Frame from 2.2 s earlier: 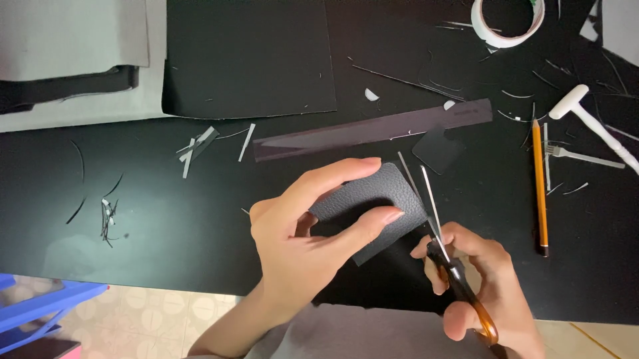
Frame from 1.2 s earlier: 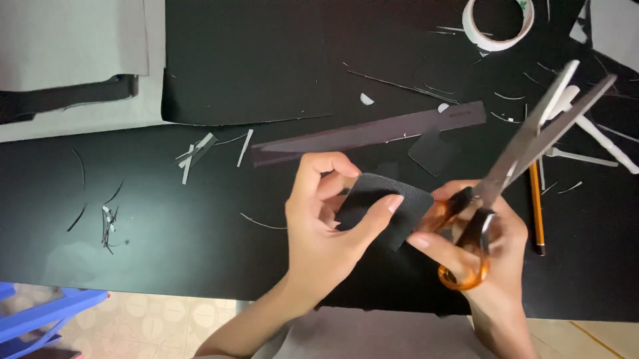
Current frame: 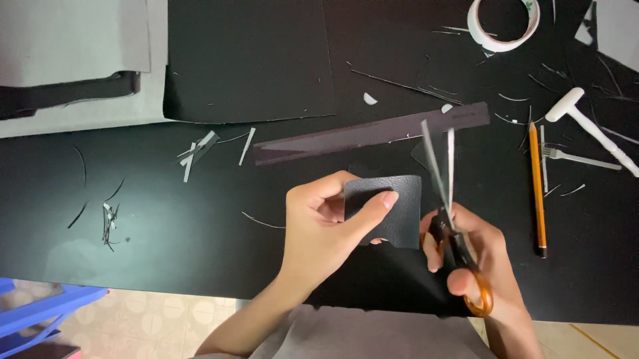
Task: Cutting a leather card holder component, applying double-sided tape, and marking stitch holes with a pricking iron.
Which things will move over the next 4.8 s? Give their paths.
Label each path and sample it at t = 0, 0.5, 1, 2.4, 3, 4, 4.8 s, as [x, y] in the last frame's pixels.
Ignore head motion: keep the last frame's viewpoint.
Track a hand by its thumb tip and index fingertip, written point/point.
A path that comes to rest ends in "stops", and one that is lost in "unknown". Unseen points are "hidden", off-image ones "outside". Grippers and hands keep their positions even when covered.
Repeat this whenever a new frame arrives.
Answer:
orange-handled scissors: [448, 224] [442, 236] [447, 240] [460, 222] [479, 157] [514, 159] [455, 196]
medium notched black leather piece: [383, 210] [389, 221] [394, 228] [386, 222] [421, 221] [420, 153] [420, 153]
large notched black leather piece: [371, 170] [371, 170] [371, 170] [371, 170] [371, 170] [367, 197] [392, 219]
left hand: [392, 200]/[381, 207] [395, 208]/[383, 220] [402, 216]/[388, 228] [395, 209]/[389, 203] [409, 232]/[402, 222] [352, 204]/[338, 188] [389, 212]/[391, 204]
right hand: [461, 282]/[419, 240] [457, 300]/[435, 259] [468, 306]/[430, 258] [453, 271]/[427, 234] [423, 186]/[439, 163] [470, 172]/[493, 160] [416, 241]/[423, 198]

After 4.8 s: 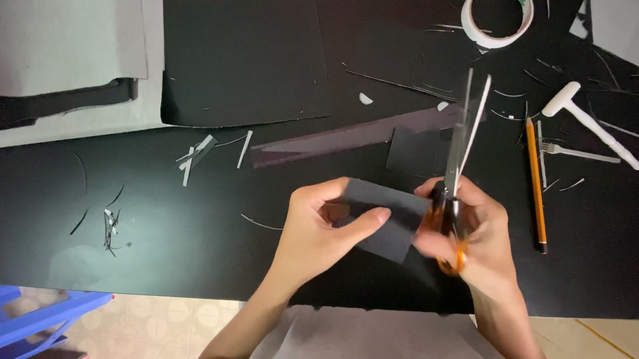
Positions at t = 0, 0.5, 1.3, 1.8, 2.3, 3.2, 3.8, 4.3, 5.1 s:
orange-handled scissors: [450, 194] [448, 239] [453, 245] [452, 246] [451, 246] [448, 251] [448, 253] [445, 259] [441, 259]
large notched black leather piece: [384, 219] [385, 227] [394, 241] [390, 242] [381, 238] [374, 233] [371, 228] [357, 222] [352, 222]
left hand: [385, 212]/[387, 204] [384, 220]/[370, 208] [401, 237]/[388, 208] [399, 235]/[384, 209] [390, 229]/[364, 184] [378, 223]/[354, 186] [375, 222]/[346, 184] [365, 220]/[343, 194] [361, 216]/[342, 202]
right hand: [412, 241]/[419, 198] [471, 328]/[415, 234] [465, 333]/[411, 213] [459, 329]/[420, 230] [454, 324]/[433, 243] [463, 338]/[424, 250] [458, 336]/[427, 250] [456, 337]/[425, 255] [456, 341]/[436, 247]

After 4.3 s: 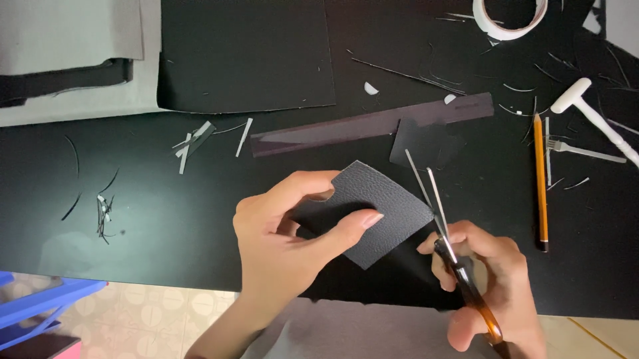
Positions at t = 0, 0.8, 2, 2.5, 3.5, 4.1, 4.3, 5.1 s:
orange-handled scissors: [450, 254] [445, 255] [526, 168] [461, 235] [466, 241] [462, 241] [460, 241] [454, 249]
large notched black leather piece: [367, 214] [362, 214] [417, 228] [397, 217] [403, 230] [391, 220] [388, 216] [369, 210]
left hand: [371, 212]/[349, 185] [367, 209]/[347, 193] [408, 225]/[403, 217] [385, 210]/[381, 207] [394, 222]/[343, 244] [377, 214]/[376, 201] [373, 209]/[374, 201] [363, 200]/[344, 161]
right hand: [461, 335]/[429, 250] [459, 338]/[440, 242] [448, 206]/[473, 170] [484, 307]/[429, 229] [477, 310]/[440, 251] [466, 307]/[438, 239] [464, 307]/[435, 240] [454, 313]/[432, 249]

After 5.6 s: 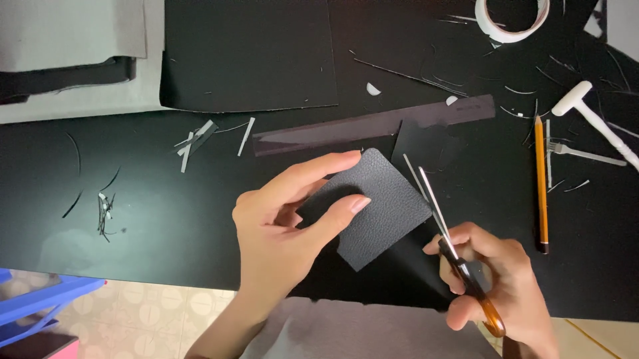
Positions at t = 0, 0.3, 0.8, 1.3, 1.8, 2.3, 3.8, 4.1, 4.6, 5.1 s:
orange-handled scissors: [451, 251] [448, 254] [447, 257] [457, 236] [484, 204] [503, 167] [476, 172] [471, 175] [468, 182] [525, 158]
large notched black leather piece: [367, 209] [365, 210] [366, 211] [371, 197] [380, 197] [395, 204] [393, 180] [386, 186] [390, 193] [371, 162]
left hand: [361, 199]/[352, 161] [356, 195]/[352, 165] [359, 197]/[355, 170] [362, 192]/[339, 145] [376, 199]/[354, 146] [396, 204]/[372, 136] [313, 128]/[343, 136] [371, 158]/[368, 159] [320, 138]/[335, 134] [369, 186]/[355, 144]
right hand: [456, 317]/[433, 251] [451, 317]/[433, 256] [446, 317]/[430, 259] [471, 296]/[418, 243] [444, 255]/[428, 208] [414, 205]/[444, 176] [393, 209]/[424, 180] [395, 212]/[423, 182] [397, 219]/[423, 192] [498, 187]/[504, 156]

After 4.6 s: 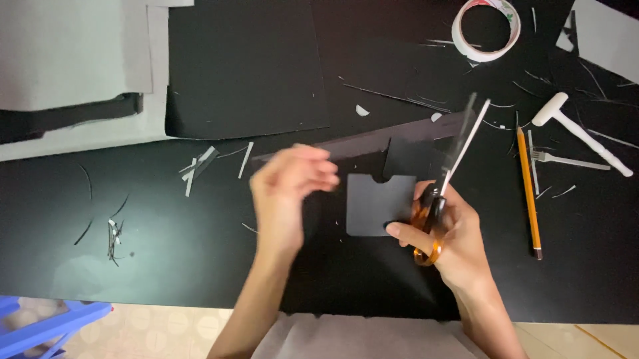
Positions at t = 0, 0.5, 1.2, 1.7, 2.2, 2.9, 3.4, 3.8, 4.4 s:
orange-handled scissors: [440, 192] [498, 168] [498, 146] [491, 138] stops
medium notched black leather piece: [410, 159] [410, 159] [410, 159] [415, 151] [371, 179] [373, 186] [379, 188] [374, 178] [373, 179]
large notched black leather piece: [380, 205] [361, 177] [362, 170] [366, 184] [368, 188] [372, 177] [377, 178] [373, 169] [373, 167]
left hand: [311, 158]/[325, 154] [360, 199]/[345, 162] [358, 196]/[357, 170] [360, 224]/[366, 200] [339, 203]/[341, 190] [362, 204]/[361, 164] [370, 195]/[367, 157] [354, 175]/[356, 165] [352, 177]/[354, 166]
right hand: [389, 230]/[412, 203] [483, 195]/[486, 165] [501, 178]/[512, 159] [422, 161]/[421, 169] [383, 203]/[381, 203] [439, 165]/[446, 149] [391, 176]/[392, 163] [388, 168]/[387, 169] [389, 169]/[388, 164]

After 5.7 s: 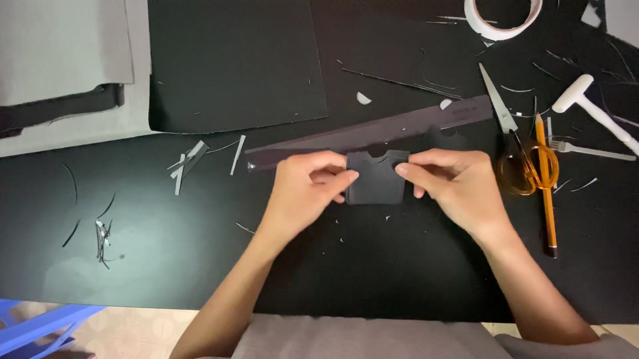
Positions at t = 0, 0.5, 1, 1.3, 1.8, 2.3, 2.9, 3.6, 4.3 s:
medium notched black leather piece: [376, 181] [367, 181] [288, 124] [377, 189] [383, 192] stops
large notched black leather piece: [377, 173] [368, 173] [305, 142] [306, 135] stops
small notched black leather piece: [446, 141] [446, 141] [446, 141] [446, 165] [397, 198] [388, 197] stops
left hand: [350, 176]/[352, 169] [342, 182]/[341, 171] [259, 130]/[253, 104] [355, 184]/[348, 167] [353, 213]/[352, 224] [360, 228]/[369, 221] [346, 208]/[365, 213] [360, 206]/[369, 208] [364, 209]/[369, 200]
right hand: [401, 169]/[400, 168] [402, 169]/[402, 157] [438, 157]/[451, 137] [436, 173]/[445, 144] [389, 205]/[392, 189] [384, 204]/[376, 168] [403, 257]/[399, 238] [422, 223]/[427, 229] [406, 213]/[405, 209]

